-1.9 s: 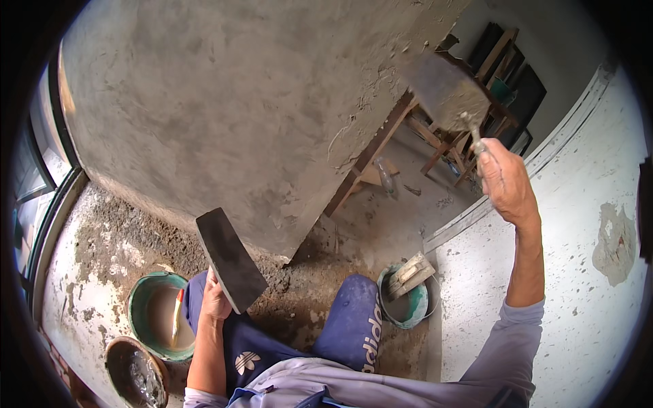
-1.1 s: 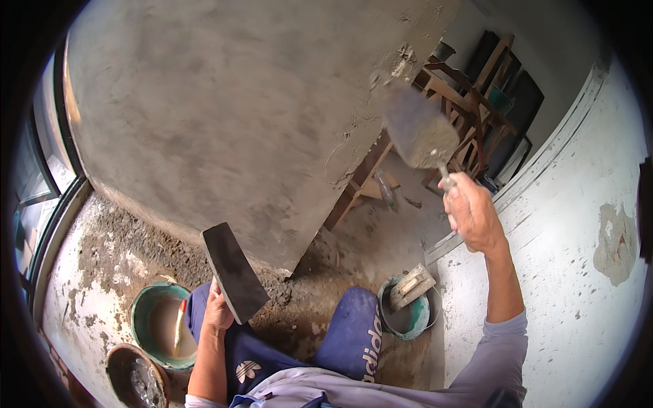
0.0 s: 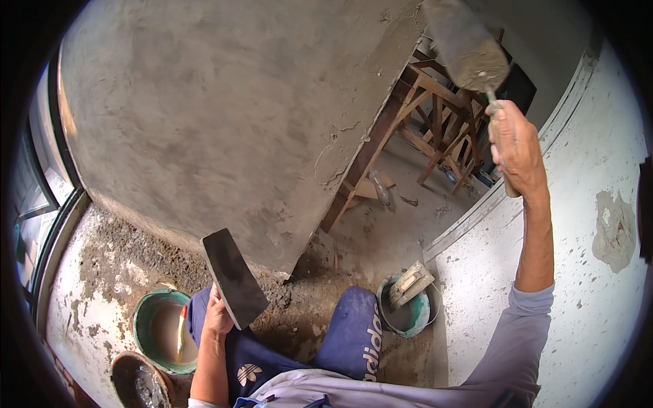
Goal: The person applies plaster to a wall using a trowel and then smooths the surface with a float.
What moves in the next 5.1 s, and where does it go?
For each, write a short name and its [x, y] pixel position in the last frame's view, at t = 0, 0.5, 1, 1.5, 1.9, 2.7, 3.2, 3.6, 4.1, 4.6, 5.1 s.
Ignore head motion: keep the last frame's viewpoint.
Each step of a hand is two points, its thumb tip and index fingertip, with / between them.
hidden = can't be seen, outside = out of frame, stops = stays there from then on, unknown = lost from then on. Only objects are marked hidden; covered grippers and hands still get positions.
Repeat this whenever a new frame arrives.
pointed trowel with wooden handle: [477, 61] [392, 160] [397, 156] [370, 171] [365, 227] [405, 142] [370, 179] [426, 106] [373, 173] [363, 200] [403, 156]
right hand: [501, 109]/[489, 121] [413, 203]/[424, 200] [420, 199]/[425, 195] [405, 204]/[373, 218] [380, 259]/[366, 267] [417, 187]/[419, 194] [388, 215]/[400, 214] [455, 143]/[462, 155] [397, 204]/[408, 202] [386, 235]/[395, 234] [414, 214]/[427, 202]

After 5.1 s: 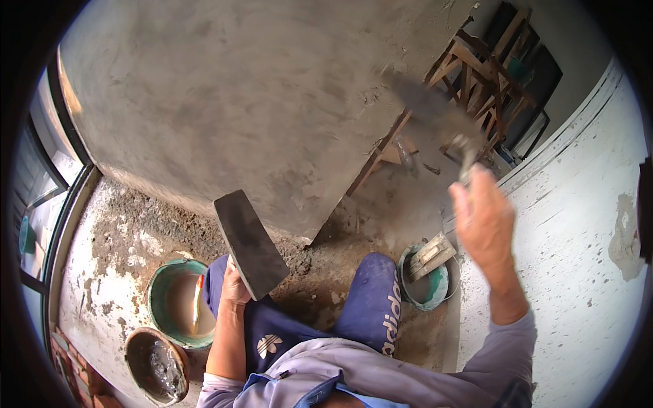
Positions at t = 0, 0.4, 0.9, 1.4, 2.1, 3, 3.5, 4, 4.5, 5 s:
pointed trowel with wooden handle: [447, 122] [409, 134] [356, 203] [360, 254] [365, 243] [357, 244] [357, 238] [355, 248] [350, 240] [412, 188]
black rectangular plastering float: [251, 245] [248, 246] [256, 208] [387, 72] [402, 50] [354, 91] [366, 71] [320, 193] outside [426, 21]
left hand: [248, 264]/[249, 243] [243, 266]/[246, 246] [252, 226]/[235, 193] [375, 89]/[403, 43] [387, 49]/outside [341, 111]/[355, 65] [357, 92]/[368, 35] [317, 214]/[322, 184] outside [411, 43]/outside
right hand: [455, 185]/[469, 174] [429, 185]/[442, 172] [374, 232]/[382, 233] [371, 282]/[361, 289] [370, 270]/[359, 277] [361, 276]/[352, 282] [360, 272]/[353, 278] [357, 274]/[351, 282] [351, 273]/[346, 279] [431, 224]/[407, 230]

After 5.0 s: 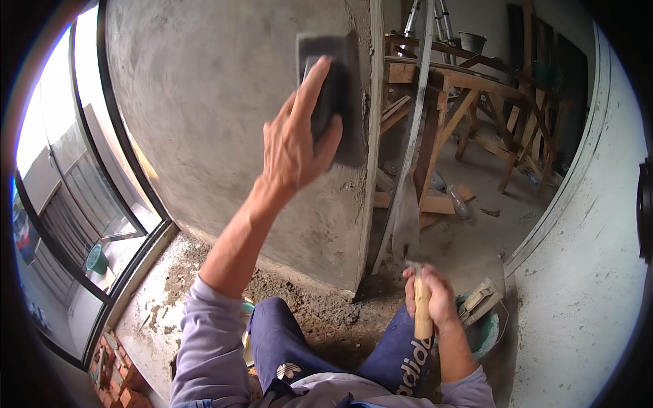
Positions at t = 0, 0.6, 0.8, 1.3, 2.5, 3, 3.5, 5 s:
pointed trowel with wooden handle: [406, 237] [379, 143] [405, 200] [404, 274] [319, 312] [371, 269] [400, 223] [409, 173]
black rectangular plastering float: [330, 97] [314, 82] [330, 82] [338, 190] [282, 290] [289, 309] [291, 304] [285, 300]
left hand: [334, 118]/[322, 60] [320, 97]/[310, 47] [332, 88]/[328, 31] [340, 211]/[334, 171] [268, 298]/[282, 295] [275, 315]/[282, 296] [280, 307]/[286, 294] [273, 303]/[282, 294]
right hand: [427, 268]/[408, 276] [412, 149]/[392, 171] [424, 220]/[410, 232] [414, 286]/[400, 294] [342, 334]/[348, 327] [379, 309]/[389, 294] [412, 269]/[423, 250] [430, 229]/[434, 215]

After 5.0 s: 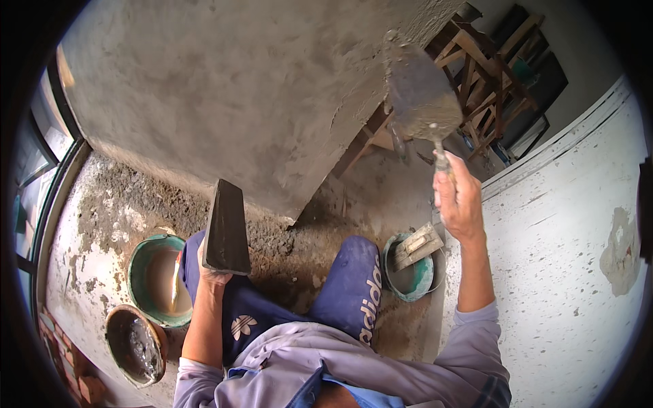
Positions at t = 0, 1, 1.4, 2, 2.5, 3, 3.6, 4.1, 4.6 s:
pointed trowel with wooden handle: [428, 107] [378, 173] [394, 145] [372, 161] [413, 126] [355, 192] [411, 123] [467, 55] [401, 159]
black rectangular plastering float: [228, 228] [227, 232] [224, 232] [223, 233] [225, 230] [224, 232] [227, 227] [224, 243] [235, 265]
left hand: [212, 234]/[223, 222] [207, 239]/[222, 221] [208, 238]/[221, 222] [209, 237]/[221, 222] [209, 234]/[222, 221] [208, 236]/[220, 222] [211, 232]/[223, 219] [210, 246]/[222, 235] [228, 272]/[238, 255]
right hand: [439, 174]/[438, 158] [397, 213]/[400, 194] [406, 195]/[410, 179] [389, 207]/[392, 194] [426, 183]/[425, 178] [371, 230]/[381, 224] [445, 170]/[456, 162] [498, 117]/[501, 115] [437, 208]/[444, 188]

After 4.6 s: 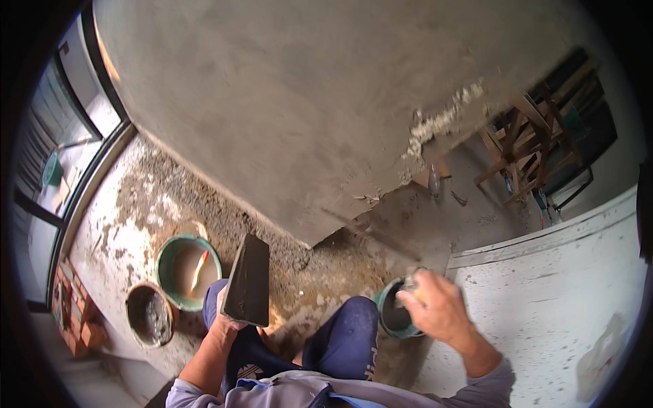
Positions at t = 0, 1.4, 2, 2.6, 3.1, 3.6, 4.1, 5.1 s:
pointed trowel with wooden handle: [393, 245] [425, 223] [498, 174] [352, 229] [431, 194] [578, 147] [367, 233] [608, 95]
black rectangular plastering float: [248, 282] [147, 340] [169, 336] [128, 364] [149, 352] [159, 344] [124, 378] [177, 333]
left hand: [241, 286]/[251, 274] [128, 344]/[142, 341] [148, 345]/[163, 339] [105, 364]/[120, 363] [125, 357]/[139, 353] [134, 349]/[152, 344] [107, 381]/[119, 378] [152, 333]/[169, 334]
right hand: [409, 295]/[420, 280] [437, 287]/[448, 274] [531, 264]/[524, 250] [362, 286]/[374, 271] [446, 269]/[454, 250] [590, 257]/[578, 240] [377, 282]/[387, 268] unknown

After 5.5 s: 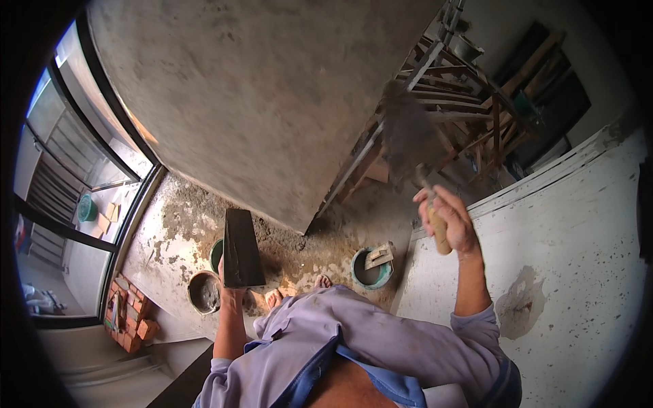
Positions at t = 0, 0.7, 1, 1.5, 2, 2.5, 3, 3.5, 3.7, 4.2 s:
pointed trowel with wooden handle: [412, 145] [342, 235] [363, 232] [382, 173] outside hidden hidden hidden hidden hidden
black rectangular plastering float: [242, 249] [252, 209] [267, 199] [314, 219] [258, 191] [241, 178] [234, 176] [242, 181] [235, 181] [228, 184]
left hand: [243, 254]/[243, 242] [261, 225]/[267, 200] [264, 216]/[268, 190] [298, 231]/[308, 201] [258, 206]/[256, 178] [228, 188]/[229, 165] [218, 196]/[219, 179] [213, 211]/[214, 197] [208, 223]/[209, 209] [204, 215]/[206, 203]
right hand: [438, 197]/[418, 202] [376, 260]/[367, 269] [385, 262]/[393, 252] [408, 203]/[415, 192] [572, 63]/[539, 45] unknown

